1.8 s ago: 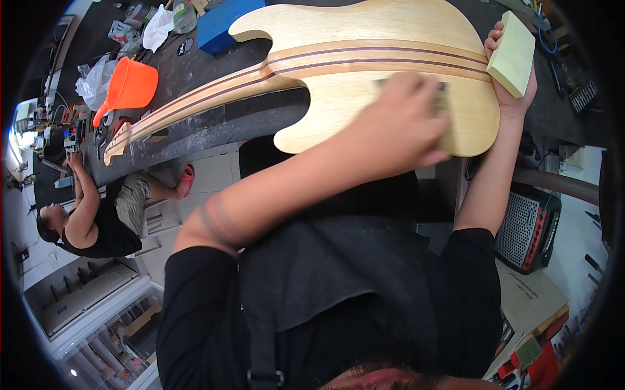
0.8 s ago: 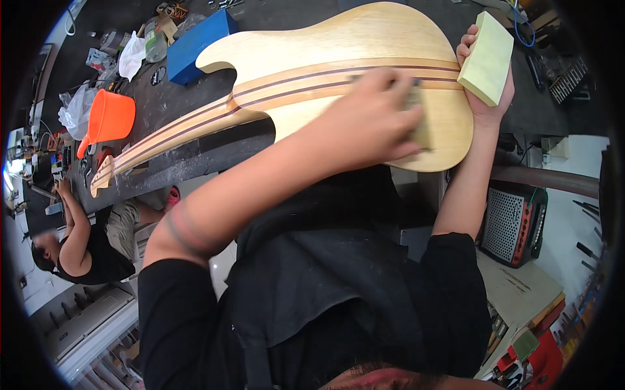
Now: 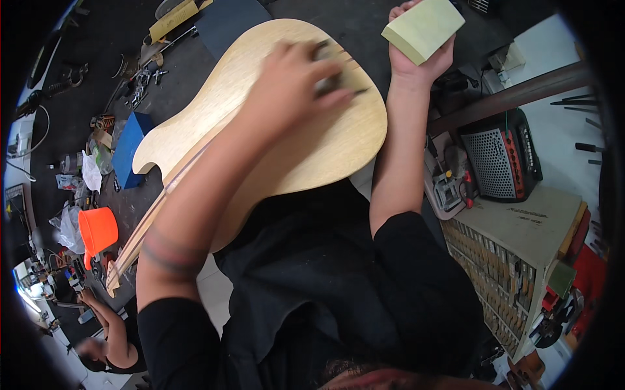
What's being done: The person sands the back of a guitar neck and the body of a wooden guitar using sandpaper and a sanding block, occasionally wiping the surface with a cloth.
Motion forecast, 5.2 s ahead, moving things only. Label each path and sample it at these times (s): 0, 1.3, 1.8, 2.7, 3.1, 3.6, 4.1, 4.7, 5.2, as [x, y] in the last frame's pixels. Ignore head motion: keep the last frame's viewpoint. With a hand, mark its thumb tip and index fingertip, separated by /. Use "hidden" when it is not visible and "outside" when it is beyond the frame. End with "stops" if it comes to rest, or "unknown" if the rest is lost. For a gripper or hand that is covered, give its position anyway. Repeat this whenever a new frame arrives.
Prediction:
pale yellow foam block: [424, 28] [412, 38] [417, 35] [406, 33] [397, 36] [385, 35] [386, 32] [407, 16] [238, 66]
clear sanding block with sandpaper: [332, 74] [221, 122] [252, 82] [269, 123] [244, 177] [284, 165] [301, 159] [213, 150] [235, 153]
left hand: [335, 93]/[334, 64] [230, 149]/[222, 117] [261, 104]/[253, 79] [278, 153]/[277, 116] [254, 213]/[247, 175] [285, 203]/[287, 165] [301, 195]/[309, 157] [223, 180]/[218, 145] [236, 169]/[226, 146]
right hand: [455, 26]/[440, 1] [444, 30]/[427, 9] [446, 31]/[430, 8] [439, 25]/[421, 6] [436, 27]/[421, 8] [427, 24]/[414, 7] [426, 22]/[410, 5] [438, 7]/outside [231, 87]/[224, 56]

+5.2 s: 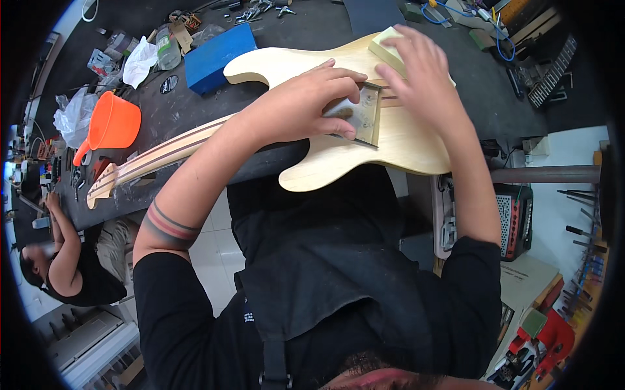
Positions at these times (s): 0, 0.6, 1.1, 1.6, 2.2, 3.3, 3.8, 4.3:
clear sanding block with sandpaper: [355, 113] [371, 112] [391, 115] [396, 125] [328, 134] [357, 123] [350, 131] [365, 123]
left hand: [347, 126]/[351, 103] [295, 226]/[287, 221] [305, 213]/[309, 205] [300, 222]/[307, 220] [301, 224]/[309, 221] [297, 215]/[301, 211] [300, 217]/[299, 213] [293, 207]/[291, 207]
right hand: [382, 63]/[390, 39] [357, 130]/[369, 93] [376, 125]/[392, 94] [384, 137]/[395, 106] [319, 155]/[319, 128] [346, 137]/[350, 115] [334, 139]/[340, 116] [360, 130]/[362, 109]

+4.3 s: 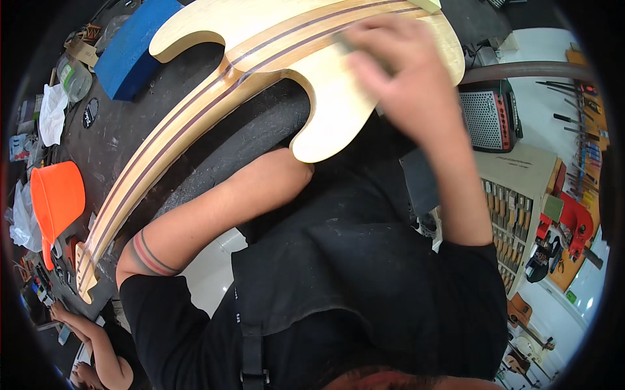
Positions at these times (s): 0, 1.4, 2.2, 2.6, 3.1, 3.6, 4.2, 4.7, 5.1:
clear sanding block with sandpaper: [363, 51] [392, 48] [295, 72] [340, 51] [352, 47] [291, 59] [282, 46] [323, 25] [351, 12]
left hand: [295, 174]/[291, 175] [305, 176]/[305, 175] [303, 169]/[302, 166] [301, 169]/[301, 166] [305, 179]/[307, 171] [312, 177]/[314, 172] [315, 176]/[315, 175] [307, 185]/[303, 184] [310, 185]/[308, 185]
right hand: [360, 60]/[354, 35] [371, 66]/[363, 40] [314, 88]/[312, 55] [332, 60]/[325, 37] [341, 56]/[333, 30] [295, 88]/[282, 53] [272, 78]/[261, 48] [311, 44]/[304, 24] [328, 21]/[328, 5]

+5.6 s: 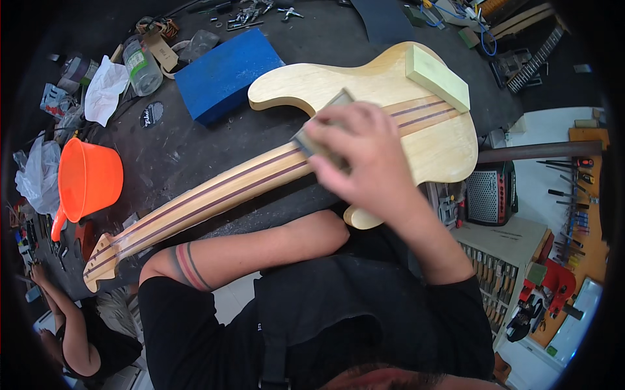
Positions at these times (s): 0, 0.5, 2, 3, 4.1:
clear sanding block with sandpaper: [328, 132] [405, 123] [375, 159] [378, 139] [418, 136]
left hand: [327, 240]/[323, 239] [330, 238]/[326, 238] [337, 231]/[339, 226] [330, 225]/[328, 222] [341, 262]/[348, 255]
right hand: [326, 157]/[319, 129] [393, 132]/[392, 110] [374, 176]/[369, 151] [366, 153]/[371, 125] [411, 143]/[414, 121]

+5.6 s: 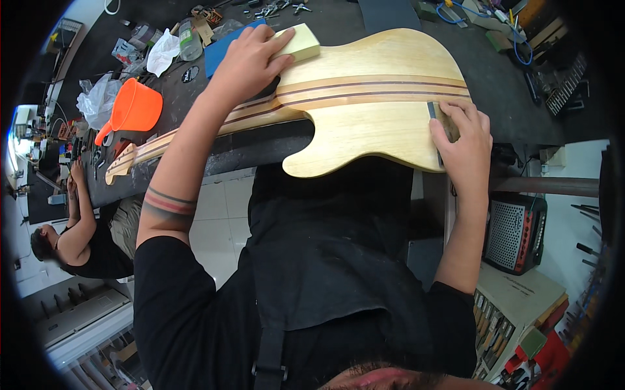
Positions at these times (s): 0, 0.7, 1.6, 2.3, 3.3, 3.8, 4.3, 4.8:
pale yellow foam block: [291, 46] [387, 253] [371, 218] [364, 216] [368, 225] [363, 224] [362, 217] [359, 223]
clear sanding block with sandpaper: [447, 130] [458, 116] [371, 106] [417, 113] [347, 120] [350, 118] [394, 100] [327, 101]
left hand: [284, 56]/[291, 30] [374, 268]/[399, 244] [359, 228]/[372, 210] [356, 225]/[363, 206] [358, 216]/[367, 203] [360, 224]/[376, 210] [355, 221]/[367, 207] [361, 224]/[381, 206]
right hand: [436, 123]/[444, 105] [449, 110]/[456, 97] [357, 121]/[361, 97] [398, 115]/[415, 97] [343, 142]/[340, 111] [337, 141]/[345, 109] [378, 105]/[389, 89] [314, 121]/[324, 97]

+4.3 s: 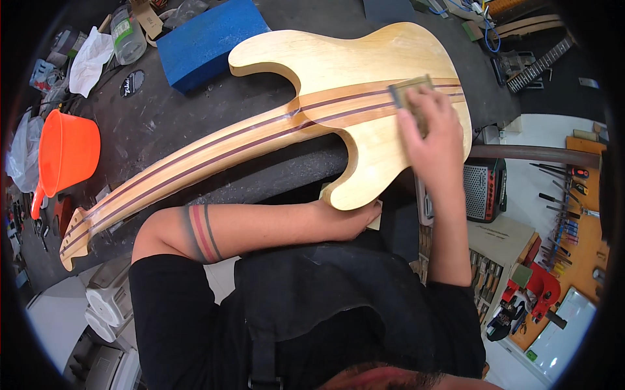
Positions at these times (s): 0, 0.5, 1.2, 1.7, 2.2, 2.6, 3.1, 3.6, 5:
clear sanding block with sandpaper: [415, 105] [347, 107] [364, 112] [387, 113] [416, 110] [376, 101] [353, 98] [420, 87] [426, 87]
left hand: [364, 219]/[371, 204] [371, 222]/[387, 201] [369, 220]/[371, 206] [358, 220]/[360, 204] [360, 220]/[363, 204] [360, 221]/[367, 203] [370, 219]/[375, 202] [364, 217]/[373, 202] [364, 195]/[378, 188]
right hand: [400, 111]/[407, 92] [333, 131]/[341, 101] [348, 131]/[360, 108] [376, 136]/[382, 111] [403, 121]/[409, 104] [364, 125]/[371, 104] [345, 129]/[351, 99] [407, 98]/[416, 84] [399, 99]/[404, 81]

